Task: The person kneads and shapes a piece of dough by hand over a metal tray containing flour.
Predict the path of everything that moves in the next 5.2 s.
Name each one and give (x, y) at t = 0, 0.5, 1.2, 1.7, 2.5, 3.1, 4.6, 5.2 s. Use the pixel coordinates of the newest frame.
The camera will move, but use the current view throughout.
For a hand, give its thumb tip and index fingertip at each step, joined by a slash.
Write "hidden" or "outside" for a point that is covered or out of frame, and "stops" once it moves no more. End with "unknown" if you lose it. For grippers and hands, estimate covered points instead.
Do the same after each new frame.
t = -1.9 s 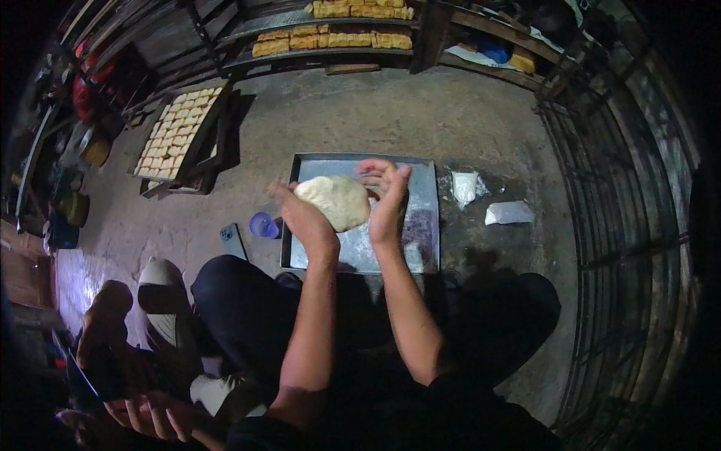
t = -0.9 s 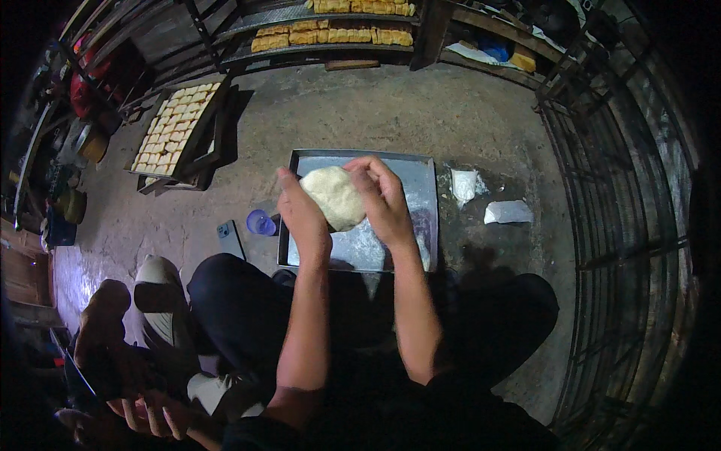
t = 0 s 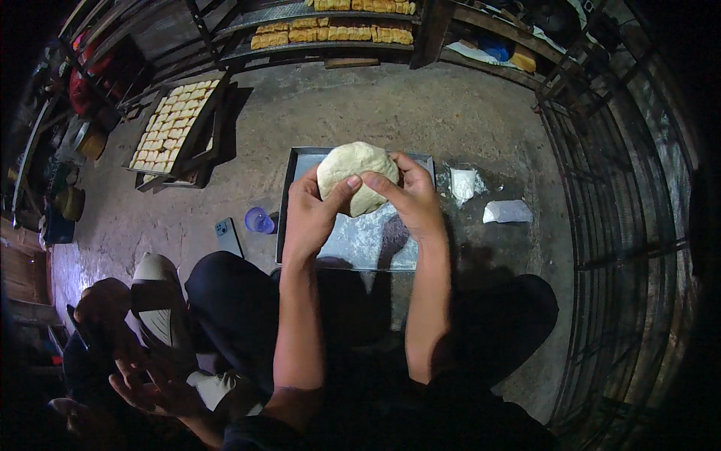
left hand: (355, 178)/(354, 167) (353, 175)/(347, 171) (359, 175)/(353, 167) (351, 176)/(346, 166) (353, 171)/(354, 163) (351, 170)/(353, 166) (350, 192)/(343, 180) (322, 168)/(325, 173)
right hand: (368, 178)/(369, 162) (359, 183)/(357, 168) (362, 172)/(357, 160) (367, 179)/(360, 165) (372, 172)/(367, 160) (364, 183)/(358, 172) (364, 188)/(370, 170) (360, 193)/(358, 177)

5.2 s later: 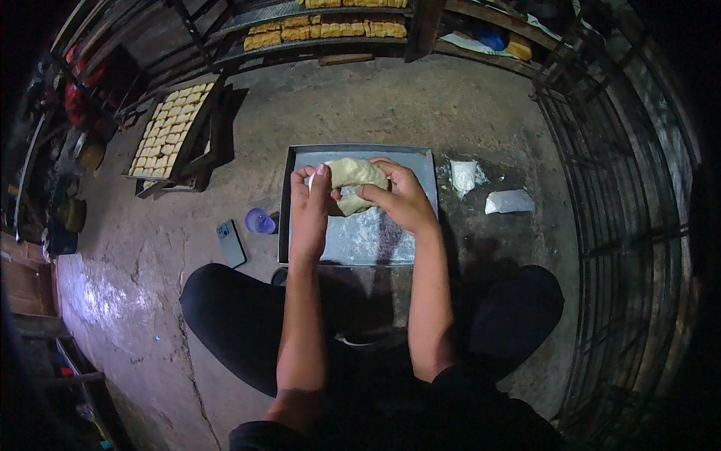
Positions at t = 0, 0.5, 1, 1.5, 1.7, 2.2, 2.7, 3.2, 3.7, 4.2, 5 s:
pale piece of dough: (350, 182) (352, 185) (353, 186) (357, 180) (362, 177) (355, 174) (313, 195) (333, 222) (359, 220) (330, 194) (315, 201)
left hand: (319, 166)/(323, 171) (337, 170)/(339, 169) (338, 170)/(340, 163) (341, 170)/(340, 165) (343, 169)/(340, 161) (318, 160)/(319, 155) (243, 186)/(286, 159) (285, 166)/(315, 182) (350, 176)/(371, 196) (284, 165)/(318, 179) (288, 157)/(304, 177)
right hand: (359, 189)/(356, 173) (361, 175)/(350, 177) (362, 180)/(348, 180) (359, 169)/(364, 166) (373, 167)/(375, 161) (374, 163)/(381, 152) (330, 176)/(333, 160) (348, 182)/(347, 212) (380, 175)/(383, 146) (353, 187)/(335, 175) (331, 188)/(336, 210)

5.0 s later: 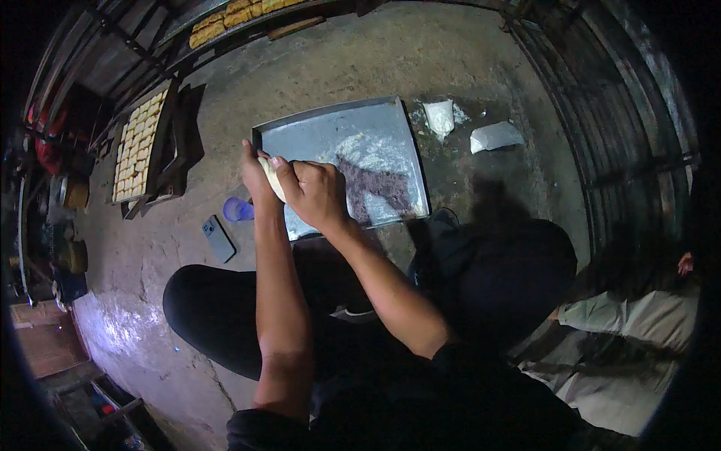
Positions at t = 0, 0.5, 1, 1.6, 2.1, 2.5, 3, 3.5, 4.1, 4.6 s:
pale piece of dough: (273, 178) (322, 161) (283, 187) (285, 168) (298, 162) (321, 153) (280, 190) (286, 184) (293, 182) (255, 183)
left hand: (241, 140)/(260, 156) (297, 135)/(328, 135) (241, 160)/(255, 178) (260, 155)/(263, 150) (284, 149)/(286, 144) (323, 144)/(323, 133) (236, 157)/(273, 128) (241, 141)/(288, 130) (279, 161)/(291, 181) (240, 176)/(271, 179)
right hand: (276, 161)/(293, 182) (336, 130)/(346, 117) (337, 233)/(342, 229) (344, 239)/(344, 240) (338, 232)/(338, 234) (353, 126)/(329, 138) (296, 148)/(282, 183) (301, 146)/(293, 172) (290, 182)/(303, 197) (260, 189)/(273, 200)

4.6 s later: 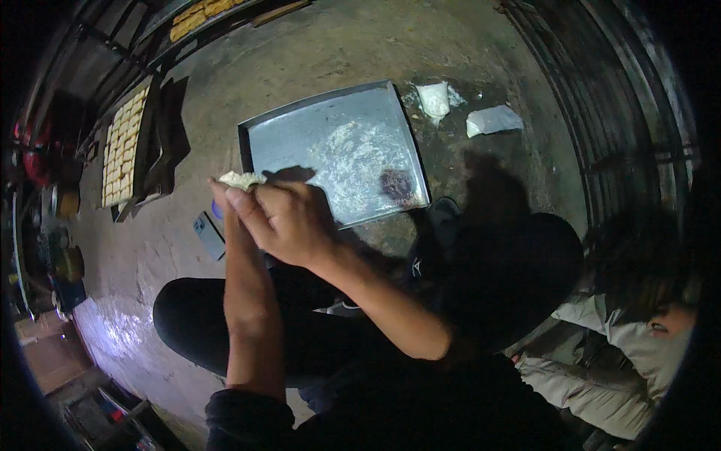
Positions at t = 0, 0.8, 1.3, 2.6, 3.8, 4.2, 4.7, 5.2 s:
pale piece of dough: (240, 182) (311, 133) (357, 122) (337, 152) (342, 155) (343, 164) (313, 155) (289, 171)
left hand: (226, 172)/(258, 173) (282, 120)/(310, 107) (320, 113)/(338, 93) (331, 123)/(353, 134) (314, 118)/(316, 99) (298, 124)/(329, 113) (284, 141)/(317, 160) (265, 145)/(291, 169)
right hand: (241, 194)/(257, 202) (303, 133)/(324, 124) (387, 98)/(371, 86) (388, 114)/(381, 105) (355, 121)/(323, 130) (356, 106)/(348, 148) (328, 123)/(322, 148) (287, 154)/(308, 172)

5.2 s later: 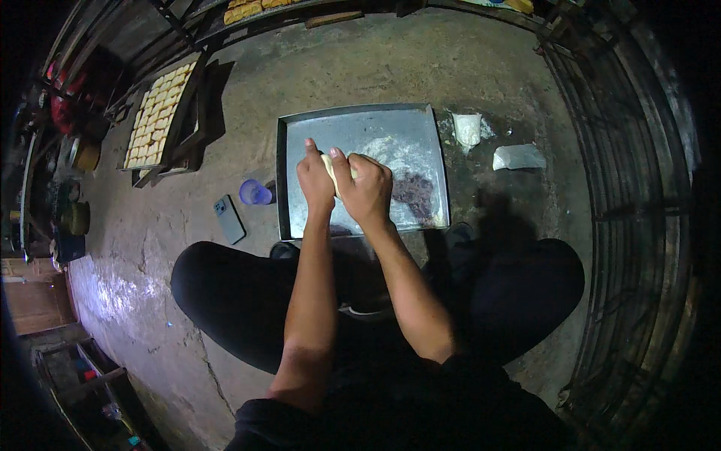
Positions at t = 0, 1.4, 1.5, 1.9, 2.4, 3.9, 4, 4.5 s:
pale piece of dough: (331, 169) (369, 144) (375, 147) (341, 169) hidden (349, 141) (352, 141) (356, 142)
left hand: (312, 140)/(330, 168) (357, 153)/(358, 149) (360, 156)/(358, 151) (303, 144)/(334, 148) (312, 134)/(343, 158) (322, 124)/(331, 142) (325, 125)/(331, 145) (332, 126)/(334, 126)
right hand: (335, 152)/(350, 173) (399, 135)/(378, 144) (403, 135)/(380, 148) (364, 137)/(345, 162) (347, 146)/(351, 160) (373, 132)/(363, 148) (409, 121)/(392, 137) (382, 130)/(343, 141)

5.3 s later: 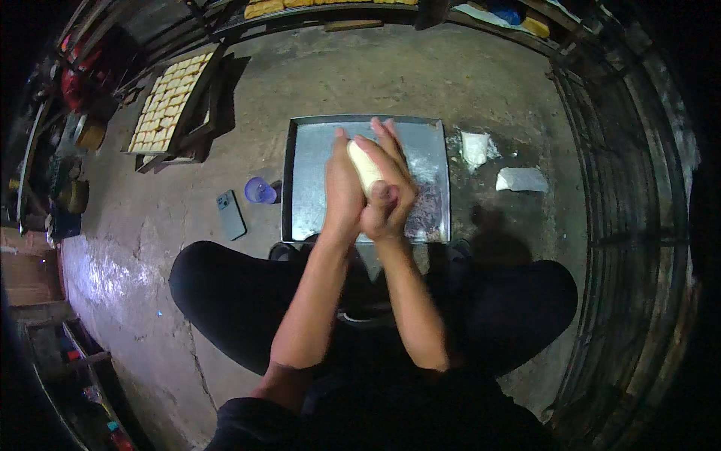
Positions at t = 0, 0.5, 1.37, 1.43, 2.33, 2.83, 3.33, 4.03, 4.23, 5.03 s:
pale piece of dough: (365, 167) (434, 184) (384, 179) (377, 180) (357, 195) (341, 173) (353, 164) (349, 142) (333, 159) (392, 177)
left hand: (342, 133)/(369, 146) (398, 156)/(398, 136) (368, 128)/(397, 165) (351, 125)/(381, 160) (348, 144)/(352, 173) (331, 123)/(334, 150) (314, 119)/(340, 137) (327, 119)/(347, 135) (293, 124)/(332, 144) (389, 143)/(378, 147)
right hand: (379, 180)/(363, 139) (483, 143)/(440, 176) (432, 140)/(425, 121) (421, 143)/(416, 123) (365, 163)/(366, 177) (347, 169)/(356, 181) (390, 152)/(380, 154) (407, 144)/(364, 139) (386, 137)/(363, 143) (417, 148)/(405, 163)

